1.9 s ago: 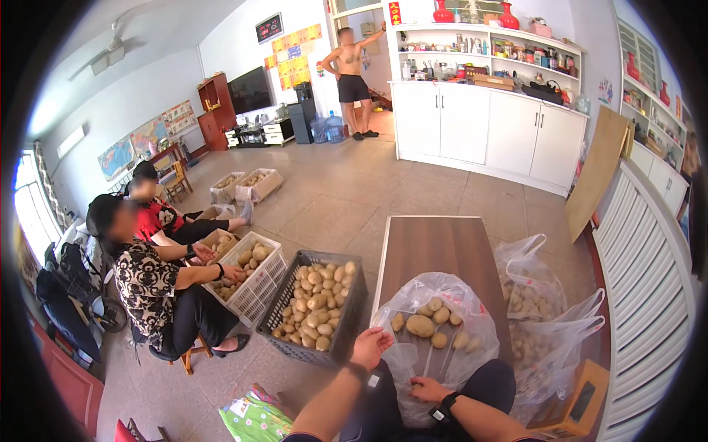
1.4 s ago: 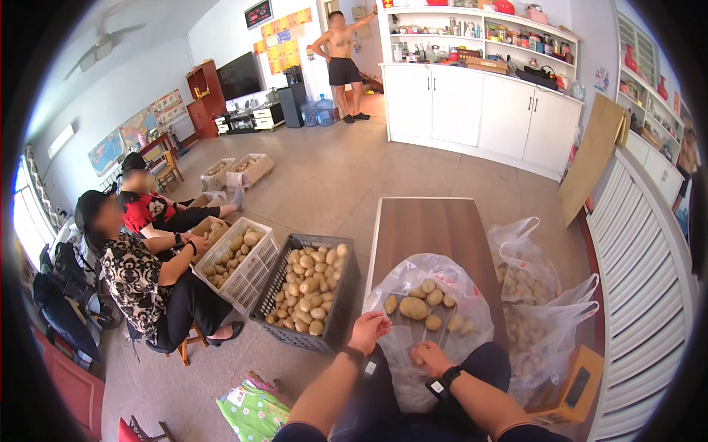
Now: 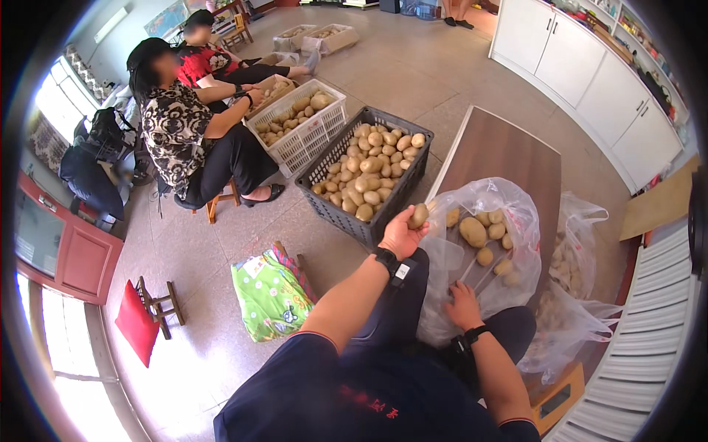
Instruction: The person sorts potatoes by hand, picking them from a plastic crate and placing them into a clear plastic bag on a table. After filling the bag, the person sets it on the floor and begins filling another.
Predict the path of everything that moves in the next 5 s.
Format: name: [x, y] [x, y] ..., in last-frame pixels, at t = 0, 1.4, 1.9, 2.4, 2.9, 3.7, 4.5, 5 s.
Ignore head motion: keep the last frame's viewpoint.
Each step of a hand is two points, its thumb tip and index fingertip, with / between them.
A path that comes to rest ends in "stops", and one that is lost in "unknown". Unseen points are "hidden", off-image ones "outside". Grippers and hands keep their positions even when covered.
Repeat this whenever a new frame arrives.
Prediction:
oval yellow potato: [503, 266] hidden hidden hidden hidden [473, 274] [455, 276] [460, 270]
left hand: [411, 205]/[419, 206] [441, 231]/[446, 230] stops
right hand: [447, 302]/[452, 285] [485, 267]/[491, 255] [494, 271]/[508, 259] [495, 272]/[505, 261] [490, 273]/[497, 265] [476, 280]/[484, 266] [457, 280]/[462, 267] [457, 274]/[468, 267]

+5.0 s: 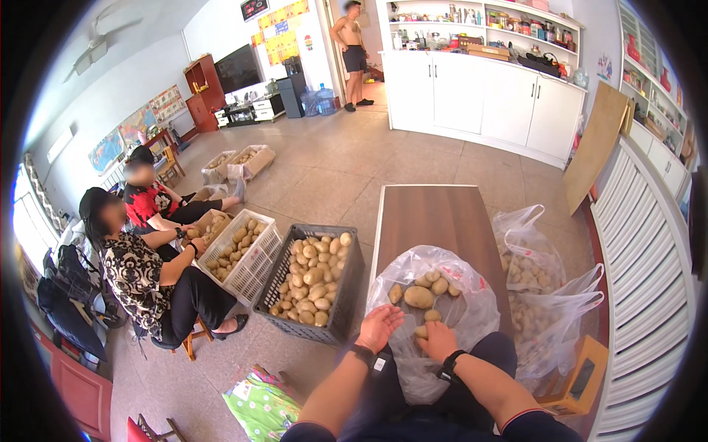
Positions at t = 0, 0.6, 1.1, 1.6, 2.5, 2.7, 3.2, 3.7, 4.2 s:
oval yellow potato: [421, 331] [399, 313] [339, 312] [311, 298] hidden hidden hidden hidden hidden
small yellow potato: hidden hidden [434, 330] [433, 326] [431, 320] [407, 320] [380, 311] [375, 309] [373, 308]
left hand: [387, 306]/[392, 303] [390, 301]/[397, 301] [327, 303]/[334, 302] [304, 294]/[311, 291] [371, 301]/[376, 302] [372, 302]/[377, 303] [376, 297]/[385, 304] [367, 298]/[376, 302] [366, 298]/[376, 301]
right hand: [421, 336]/[429, 326] [399, 313]/[401, 306] [408, 336]/[410, 325] [438, 333]/[439, 319] [429, 317]/[433, 313] [408, 313]/[410, 314] [385, 309]/[385, 305] [425, 313]/[426, 299] [429, 324]/[426, 312]

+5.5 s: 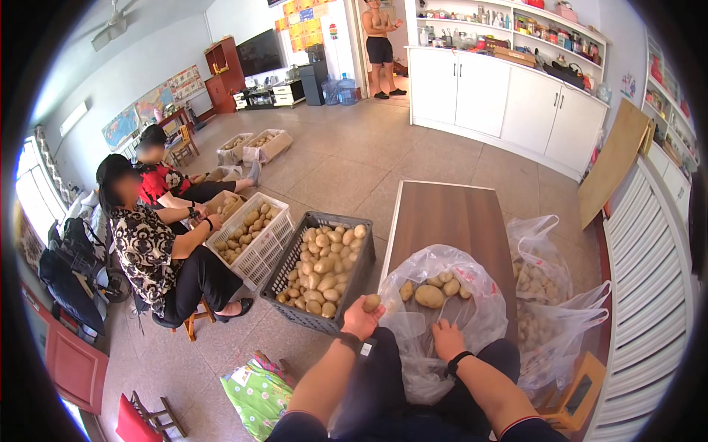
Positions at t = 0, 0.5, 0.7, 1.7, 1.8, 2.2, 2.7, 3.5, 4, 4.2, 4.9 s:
small round potato: hidden hidden hidden [449, 399] [451, 398] [463, 384] [459, 351] [390, 286] [334, 284] [318, 283] hidden
left hand: [363, 294]/[371, 295] [339, 285]/[334, 280] [296, 276]/[295, 272] [200, 227]/[217, 228] [185, 221]/[203, 222] [256, 192]/[265, 202] [448, 294]/[442, 297] [381, 270]/[389, 275] [344, 281]/[331, 276] [329, 282]/[316, 276] [324, 287]/[319, 284]
right hand: [437, 332]/[435, 324] [448, 340]/[446, 333] [431, 338]/[428, 330] [447, 399]/[441, 390] [450, 395]/[442, 390] [468, 368]/[451, 381] [465, 339]/[448, 344] [431, 316]/[430, 311] [424, 329]/[435, 321] [421, 333]/[434, 323] [425, 306]/[425, 284]

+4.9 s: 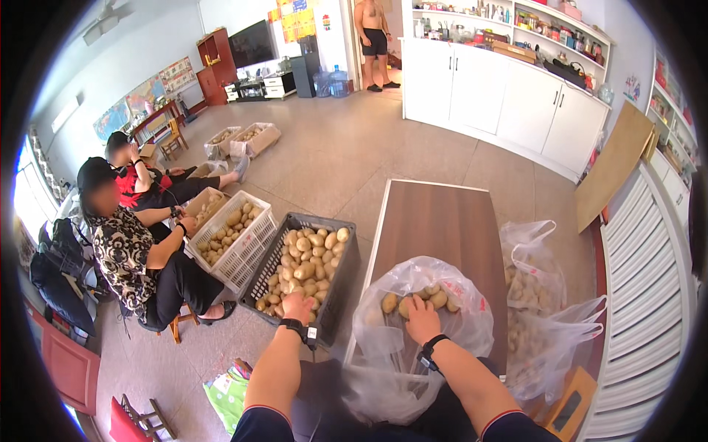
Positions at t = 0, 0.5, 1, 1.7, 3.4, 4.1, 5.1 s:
large oval potato: [408, 307] [410, 320] [410, 339] [395, 331] [377, 326] [331, 293] [309, 295]
left hand: [305, 294]/[301, 290] [326, 285]/[326, 280] [333, 287]/[332, 282] [372, 302]/[371, 301] [378, 307]/[380, 313] [322, 279]/[331, 284] [298, 282]/[304, 286]
right hand: [410, 318]/[411, 295] [409, 330]/[411, 309] [410, 350]/[413, 325] [399, 325]/[398, 319] [399, 307]/[383, 325] [398, 340]/[400, 349] [389, 362]/[401, 357]

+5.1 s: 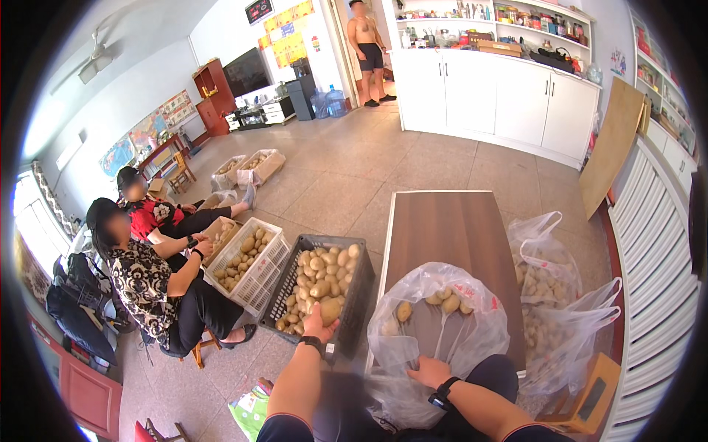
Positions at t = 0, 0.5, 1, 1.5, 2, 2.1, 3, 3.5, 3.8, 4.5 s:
large oval potato: [327, 312] [328, 308] [335, 276] stops
oblong brownish potato: [404, 311] [404, 311] [404, 311] [404, 311] [404, 311] [404, 311] [396, 321] [392, 327] [371, 333] [327, 315]
left hand: [315, 300]/[322, 303] [311, 302]/[317, 304] [326, 293]/[327, 295] [339, 298]/[341, 300] [374, 310]/[376, 313] [374, 312]/[375, 314] [385, 321]/[386, 324] [385, 316]/[386, 321] [379, 311]/[387, 319] [326, 306]/[331, 303]
right hand: [409, 370]/[421, 364] [412, 380]/[423, 373] [429, 375]/[442, 372] [427, 383]/[429, 381] [418, 364]/[421, 361] [420, 347]/[422, 343] [392, 335]/[389, 329] [394, 328]/[401, 324] [386, 320]/[387, 320] [415, 332]/[412, 319]

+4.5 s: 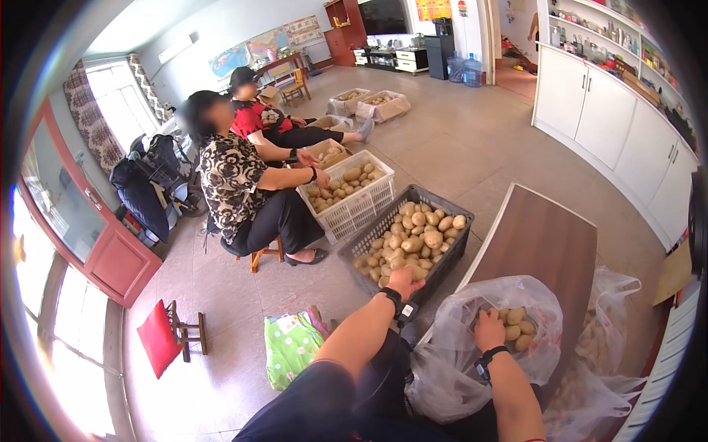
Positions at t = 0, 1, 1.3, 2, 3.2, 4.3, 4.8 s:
small tan potato: hidden [483, 314] [466, 311] [420, 276] hidden hidden hidden
small tan potato: hidden hidden hidden [499, 314] [490, 329] [448, 289] [413, 271]
left hand: [411, 262]/[416, 262] [451, 273]/[450, 273] [475, 296]/[472, 302] [425, 262]/[427, 266] [412, 272]/[402, 273] [443, 273]/[445, 282] [411, 265]/[413, 264]
right hand: [478, 325]/[482, 311] [475, 317]/[481, 308] [461, 306]/[470, 295] [501, 322]/[514, 310] [490, 337]/[498, 320] [468, 315]/[467, 313] [503, 343]/[508, 331]

